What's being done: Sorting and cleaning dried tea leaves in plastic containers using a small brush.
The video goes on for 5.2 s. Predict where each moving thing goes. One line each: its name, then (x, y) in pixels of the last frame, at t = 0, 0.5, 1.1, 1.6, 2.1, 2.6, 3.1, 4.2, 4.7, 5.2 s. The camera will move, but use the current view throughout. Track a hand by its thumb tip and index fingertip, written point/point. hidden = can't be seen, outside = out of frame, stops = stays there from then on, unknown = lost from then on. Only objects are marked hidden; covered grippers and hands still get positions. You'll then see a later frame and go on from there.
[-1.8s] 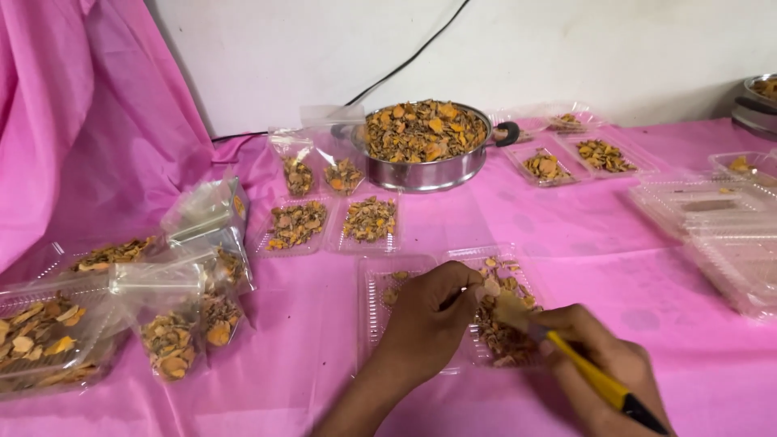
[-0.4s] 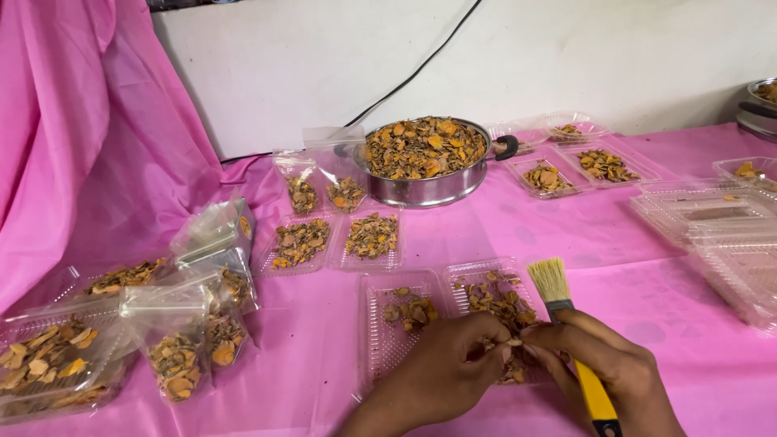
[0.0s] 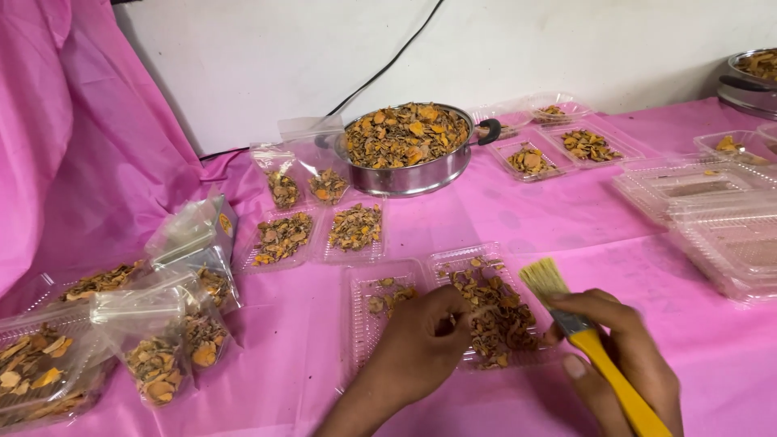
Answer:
yellow-handled paintbrush: (591, 346) (567, 369) (593, 340) (572, 356) (560, 373) (603, 354) (556, 344) (564, 347) (573, 368) (557, 385)
dried tan slice: (471, 314) (475, 312) (464, 304) (477, 311) (478, 320) (413, 305) hidden hidden hidden hidden
dried brown slice: hidden hidden hidden hidden hidden hidden hidden (502, 333) (482, 320) (474, 311)
left hand: (461, 325)/(464, 335) (461, 320)/(456, 333) (452, 318)/(450, 330) (459, 321)/(456, 337) (458, 329)/(444, 341) (427, 300)/(430, 313) (404, 288)/(399, 307) (493, 338)/(492, 348) (470, 328)/(468, 336) (456, 325)/(459, 330)
right hand: (568, 358)/(559, 303) (551, 385)/(552, 346) (569, 340)/(571, 312) (545, 335)/(542, 319) (549, 372)/(530, 346) (574, 343)/(568, 321) (519, 371)/(503, 356) (511, 340)/(498, 342) (568, 396)/(586, 323) (554, 368)/(533, 360)

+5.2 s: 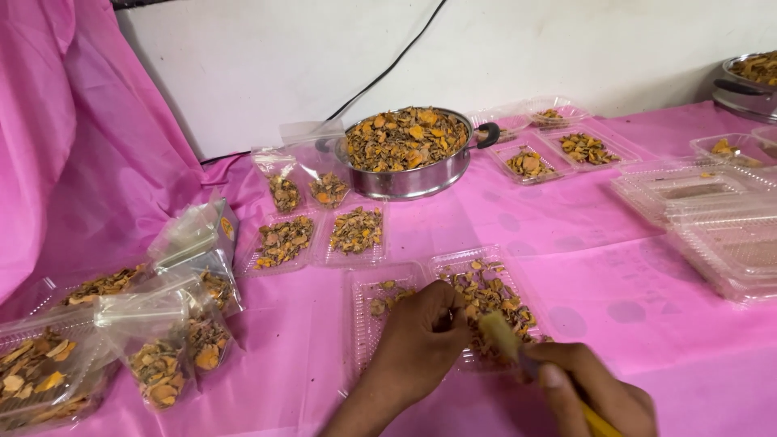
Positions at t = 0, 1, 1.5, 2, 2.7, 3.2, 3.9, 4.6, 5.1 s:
yellow-handled paintbrush: (552, 382) (557, 364) (549, 367) (562, 387) (594, 299) (500, 284) (490, 288) (480, 288) (521, 279)
dried brown slice: (470, 311) (502, 341) (504, 345) (483, 326) hidden hidden hidden hidden hidden
left hand: (453, 325)/(455, 330) (494, 342)/(494, 355) (488, 367)/(489, 368) (475, 347)/(467, 346) (404, 296)/(401, 309) (405, 303)/(406, 310) (415, 301)/(416, 313) (419, 302)/(417, 315) (449, 313)/(443, 328)
right hand: (549, 365)/(529, 358) (518, 351)/(509, 337) (511, 354)/(503, 333) (552, 378)/(541, 361) (558, 282)/(537, 277) (475, 314)/(458, 315) (491, 324)/(469, 323) (526, 308)/(452, 315) (482, 302)/(486, 306)

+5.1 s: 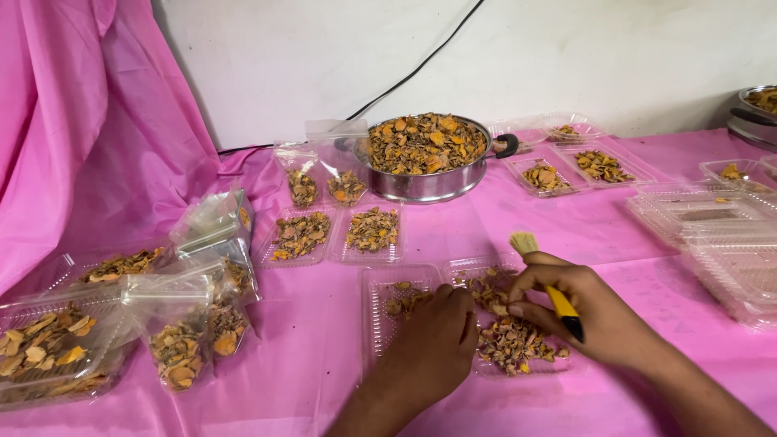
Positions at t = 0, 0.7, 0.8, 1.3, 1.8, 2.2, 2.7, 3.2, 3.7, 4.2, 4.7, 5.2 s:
yellow-handled paintbrush: (550, 289) (575, 314) (600, 334) (571, 349) (564, 365) (568, 355) (555, 352) (569, 352) (596, 366) (605, 345) (527, 327) (569, 324)
dried tan slice: hidden (488, 307) (488, 307) (490, 305) (477, 298) (489, 308) (513, 340) (525, 346) (502, 314) hidden hidden hidden
left hand: (474, 317)/(466, 331) (480, 317)/(482, 327) (476, 315)/(472, 328) (477, 318)/(488, 326) (466, 307)/(465, 319) (475, 321)/(483, 324) (508, 340)/(495, 353) (514, 348)/(521, 356) (488, 322)/(492, 331) (459, 308)/(466, 310) (467, 310)/(465, 324) (495, 321)/(495, 330)
right hand: (509, 308)/(513, 312) (549, 312)/(543, 270) (585, 312)/(563, 305) (561, 351)/(559, 323) (554, 362)/(540, 348) (561, 363)/(556, 334) (519, 358)/(524, 331) (537, 352)/(529, 334) (592, 377)/(603, 338) (572, 330)/(548, 315) (527, 343)/(495, 338) (528, 324)/(519, 322)

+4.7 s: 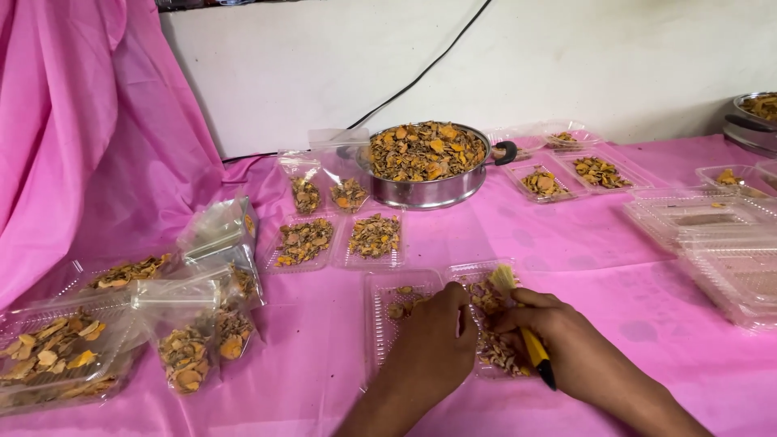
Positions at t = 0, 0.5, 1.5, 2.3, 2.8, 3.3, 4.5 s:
yellow-handled paintbrush: (526, 330) (566, 327) (588, 370) (507, 311) (535, 299) (545, 301) (606, 355)
dried brown slice: hidden (510, 320) (494, 312) hidden hidden hidden hidden
left hand: (467, 314)/(465, 327) (495, 324)/(494, 334) (479, 328)/(487, 328) (467, 324)/(469, 328) (483, 325)/(484, 330) (490, 335)/(493, 342) (479, 329)/(475, 336)
right hand: (526, 346)/(494, 342) (526, 327)/(518, 325) (581, 380)/(583, 338) (509, 333)/(478, 331) (505, 315)/(498, 321) (516, 324)/(505, 330) (588, 349)/(580, 329)

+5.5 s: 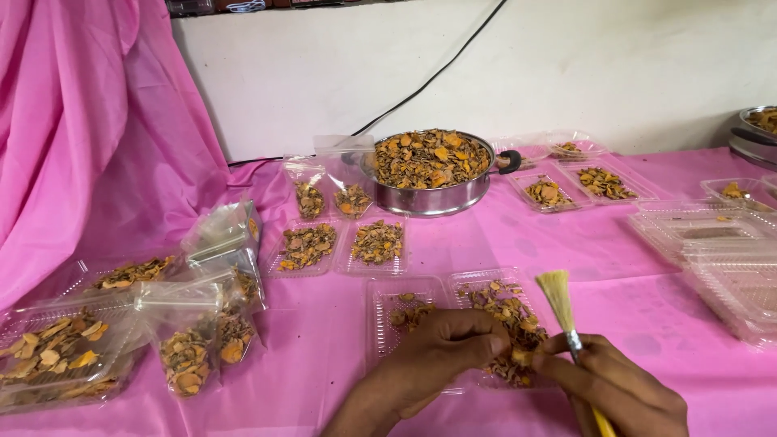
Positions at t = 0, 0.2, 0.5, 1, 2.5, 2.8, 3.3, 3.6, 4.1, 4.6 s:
yellow-handled paintbrush: (577, 358) (573, 363) (571, 359) (616, 381) (543, 316) (544, 319) (604, 353) (588, 390) (619, 364) (559, 348)
dried orange slice: (520, 357) (522, 362) (518, 355) (501, 333) hidden hidden hidden hidden hidden hidden
dried yellow-orange slice: hidden hidden hidden hidden hidden (497, 332) (480, 323) (480, 319) (484, 319) (503, 337)
left hand: (501, 343)/(498, 355) (508, 359)/(517, 359) (501, 358)/(498, 362) (479, 344)/(482, 348) (479, 332)/(479, 332) (488, 337)/(488, 340) (475, 326)/(472, 339) (473, 323)/(469, 335) (470, 327)/(475, 335) (495, 343)/(497, 348)
right hand: (551, 398)/(529, 363) (539, 396)/(531, 365) (548, 396)/(533, 359) (603, 384)/(599, 354) (511, 329)/(506, 329) (518, 333)/(508, 336) (569, 324)/(553, 275) (562, 359)/(534, 356) (598, 333)/(571, 317) (520, 335)/(507, 333)

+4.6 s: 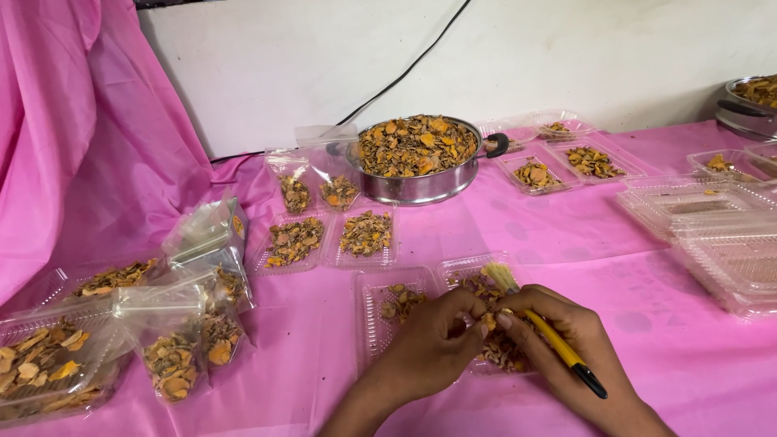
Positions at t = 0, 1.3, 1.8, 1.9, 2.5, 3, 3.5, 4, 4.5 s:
yellow-handled paintbrush: (545, 330) (598, 351) (572, 368) (601, 352) (540, 339) (555, 341) (543, 339) (564, 363) (559, 360)
dried yellow-orange slice: (489, 322) (489, 313) (486, 317) (491, 319) (497, 318) (492, 320) (490, 311) (489, 314) (477, 311)
left hand: (482, 328)/(484, 333) (469, 325)/(464, 336) (468, 330)/(463, 336) (472, 336)/(475, 337) (494, 319)/(492, 335) (490, 317)/(479, 333) (488, 317)/(480, 336) (485, 318)/(478, 335) (474, 307)/(477, 317)
right hand: (506, 319)/(494, 318) (589, 342)/(587, 313) (555, 356)/(539, 330) (574, 325)/(563, 303) (509, 320)/(496, 307) (519, 338)/(505, 304) (502, 336)/(496, 340) (547, 358)/(537, 337) (544, 359)/(533, 340)

